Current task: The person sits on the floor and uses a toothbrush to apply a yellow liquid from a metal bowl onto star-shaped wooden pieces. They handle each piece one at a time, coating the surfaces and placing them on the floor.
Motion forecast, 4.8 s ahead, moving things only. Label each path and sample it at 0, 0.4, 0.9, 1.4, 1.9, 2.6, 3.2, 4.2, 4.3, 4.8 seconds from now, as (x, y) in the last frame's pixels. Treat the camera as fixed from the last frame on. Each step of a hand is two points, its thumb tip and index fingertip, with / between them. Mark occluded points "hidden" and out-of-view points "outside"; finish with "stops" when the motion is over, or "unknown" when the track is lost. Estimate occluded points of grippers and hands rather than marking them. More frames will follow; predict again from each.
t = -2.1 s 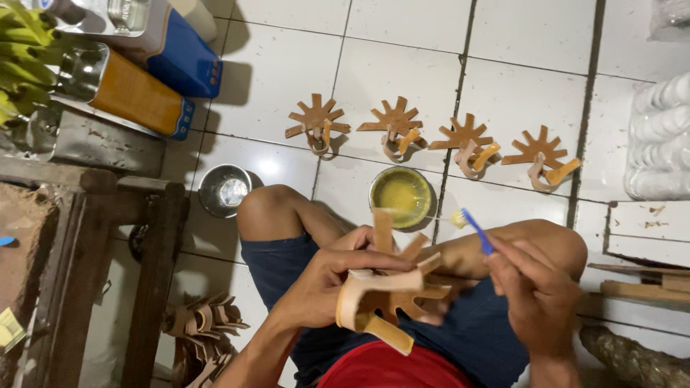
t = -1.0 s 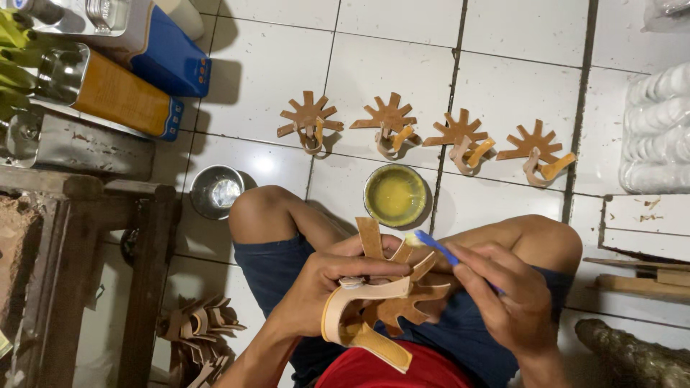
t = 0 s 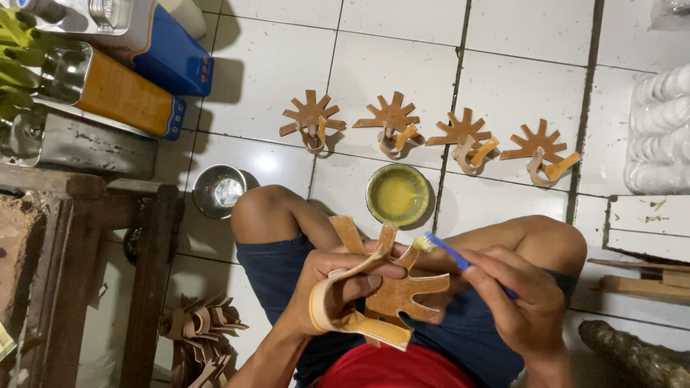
blue toothbrush: (455, 257) (478, 228) (476, 246) (456, 255) (451, 254) (435, 227) (471, 211) (488, 211) (509, 220) (457, 248)
tan star-shaped piece with strap: (383, 289) (386, 288) (403, 280) (373, 280) (371, 281) (361, 285) (338, 256) (359, 250) (356, 246) (355, 246)
left hand: (372, 281)/(395, 271) (376, 279)/(394, 270) (378, 277)/(392, 266) (384, 282)/(401, 254) (378, 282)/(398, 252) (356, 284)/(383, 256) (341, 249)/(347, 218) (352, 242)/(371, 210) (360, 249)/(374, 217) (360, 245)/(381, 232)
right hand: (471, 271)/(465, 252) (477, 254)/(462, 239) (452, 265)/(450, 258) (474, 274)/(466, 249) (468, 274)/(460, 255) (452, 249)/(446, 234) (481, 225)/(480, 213) (498, 235)/(492, 215) (513, 238)/(506, 219) (466, 267)/(461, 246)

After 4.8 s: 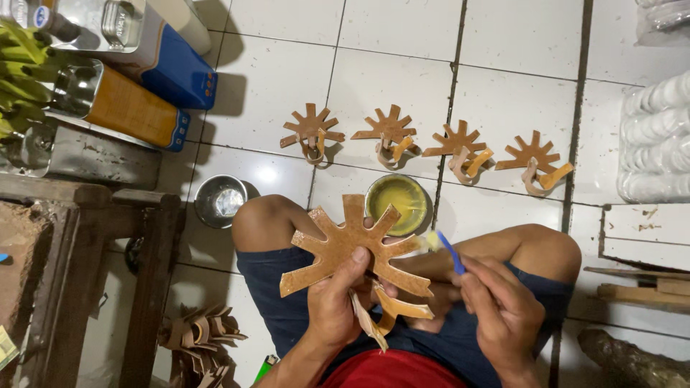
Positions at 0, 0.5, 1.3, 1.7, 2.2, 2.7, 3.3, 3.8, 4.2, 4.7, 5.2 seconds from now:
blue toothbrush: (454, 257) (502, 236) (490, 248) (451, 253) (462, 226) (432, 271) (431, 263) (449, 222) (465, 228) (461, 227) (434, 208)
tan star-shaped piece with strap: (354, 254) (352, 253) (345, 244) (339, 241) (344, 239) (319, 235) (318, 234) (302, 209) (217, 120) (248, 128) (242, 122)
left hand: (359, 253)/(379, 241) (353, 257)/(372, 228) (363, 248)/(379, 230) (351, 238)/(381, 249) (357, 241)/(383, 251) (365, 250)/(355, 248) (366, 248)/(357, 246) (314, 219)/(321, 218) (193, 117)/(224, 124) (235, 137)/(247, 144) (204, 244)/(198, 231)
right hand: (463, 275)/(458, 254) (509, 257)/(498, 242) (507, 271)/(496, 254) (458, 269)/(455, 251) (477, 249)/(474, 233) (451, 292)/(445, 271) (454, 280)/(448, 262) (458, 243)/(453, 230) (472, 245)/(469, 238) (462, 237)/(462, 230) (444, 225)/(440, 218)

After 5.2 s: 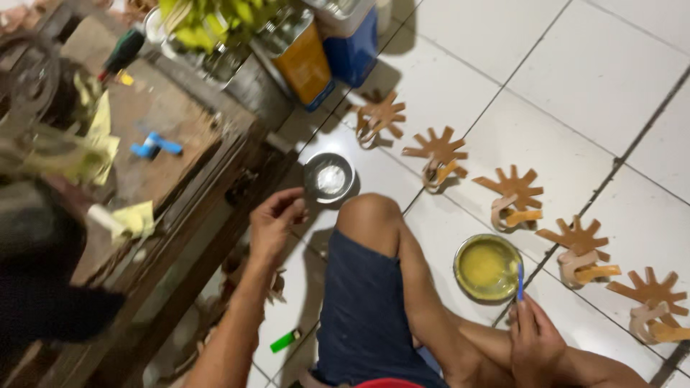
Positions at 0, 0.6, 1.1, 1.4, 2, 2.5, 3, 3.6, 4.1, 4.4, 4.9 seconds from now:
blue toothbrush: (521, 283) (515, 278) (505, 272) (514, 275) (515, 279) (515, 315) (517, 324) (528, 314) (559, 312) (572, 319) (581, 323)
tan star-shaped piece with strap: hidden (249, 259) (279, 253) (276, 242) (457, 292) (478, 323) (480, 340) (498, 321) (484, 327) (490, 319) (497, 317)
left hand: (302, 204)/(301, 190) (240, 250)/(235, 248) (259, 260)/(262, 249) (270, 232)/(265, 222) (409, 263)/(397, 230) (462, 293)/(470, 283) (476, 319)/(482, 302) (484, 331)/(496, 303) (474, 324)/(477, 282) (450, 310)/(459, 309) (460, 318)/(476, 311)
right hand: (524, 307)/(521, 297) (517, 293)/(513, 285) (508, 293)/(502, 287) (515, 294)/(507, 285) (490, 306)/(485, 279) (487, 326)/(504, 307) (489, 334)/(497, 331) (494, 326)/(511, 306) (523, 332)/(518, 321) (529, 325)/(528, 315) (529, 323)/(529, 317)

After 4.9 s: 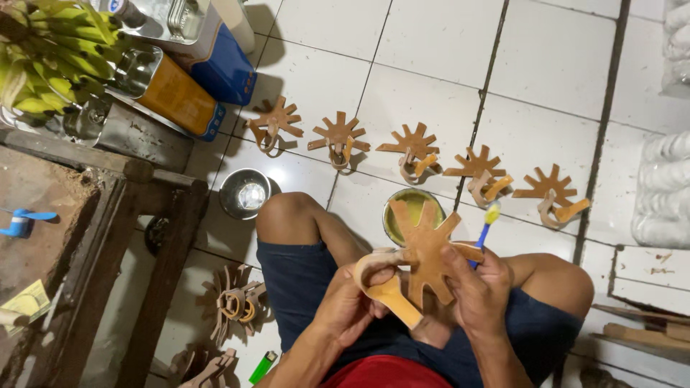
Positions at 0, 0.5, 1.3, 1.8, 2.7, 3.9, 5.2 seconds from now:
blue toothbrush: (483, 235) (467, 229) (462, 231) (431, 227) (463, 273) (478, 245) (458, 259)
tan star-shaped piece with strap: (418, 259) (409, 258) (384, 273) (365, 305) (413, 324) (395, 319) (396, 318)
left hand: (385, 272)/(398, 261) (382, 262)/(383, 243) (364, 257)/(367, 239) (353, 264)/(362, 262) (418, 282)/(428, 278) (394, 255)/(402, 254) (397, 258)/(405, 251)
right hand: (447, 253)/(446, 249) (441, 252)/(440, 250) (464, 233)/(451, 221) (444, 242)/(441, 238) (433, 276)/(435, 268) (488, 266)/(488, 243) (471, 286)/(464, 265)

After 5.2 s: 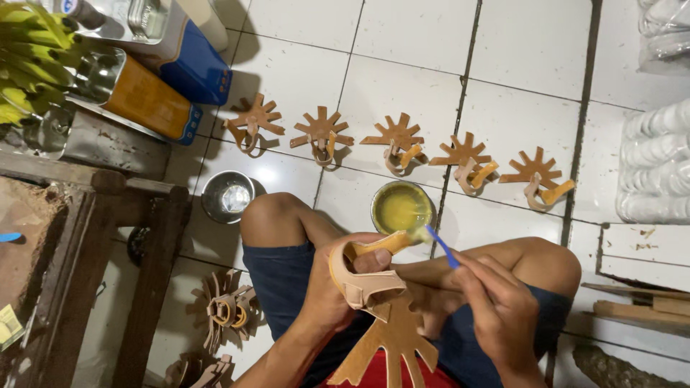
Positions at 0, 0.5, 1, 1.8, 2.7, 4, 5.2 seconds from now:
blue toothbrush: (445, 249) (403, 216) (521, 223) (458, 260) (464, 259) (509, 229) (465, 260)
tan star-shaped piece with strap: (386, 313) (375, 269) (366, 272) (401, 304) (394, 300) (388, 293) (377, 289)
left hand: (383, 253)/(392, 244) (365, 279)/(360, 263) (362, 284)/(373, 261) (383, 308)/(407, 275) (394, 318)/(413, 274) (382, 285)/(400, 274) (392, 295)/(404, 269)
right hand: (459, 275)/(452, 255) (417, 230)/(415, 226) (527, 240)/(525, 228) (476, 279)/(469, 259) (478, 277)/(473, 256) (500, 257)/(497, 238) (477, 278)/(469, 255)

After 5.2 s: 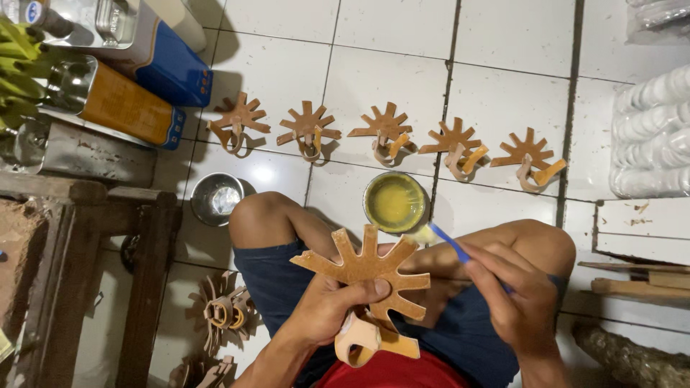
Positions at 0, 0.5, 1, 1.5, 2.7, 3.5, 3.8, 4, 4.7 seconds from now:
blue toothbrush: (455, 247) (445, 250) (445, 269) (451, 240) (457, 243) (423, 216) (530, 224) (454, 245) (511, 225)
tan star-shaped piece with strap: (369, 282) (372, 290) (369, 290) (359, 282) (348, 259) (331, 250) (353, 239) (360, 235) (349, 230)
left hand: (383, 287)/(395, 260) (382, 298)/(397, 268) (379, 299)/(394, 267) (367, 286)/(380, 253) (355, 258)/(363, 227) (328, 244)/(347, 230) (347, 239)/(364, 230) (359, 233)/(376, 229) (363, 238)/(373, 230)
right hand: (467, 264)/(459, 242) (466, 271)/(457, 255) (461, 277)/(453, 256) (474, 265)/(464, 247) (466, 264)/(461, 243) (443, 233)/(437, 217) (544, 248)/(536, 240) (469, 264)/(467, 244) (517, 248)/(506, 239)

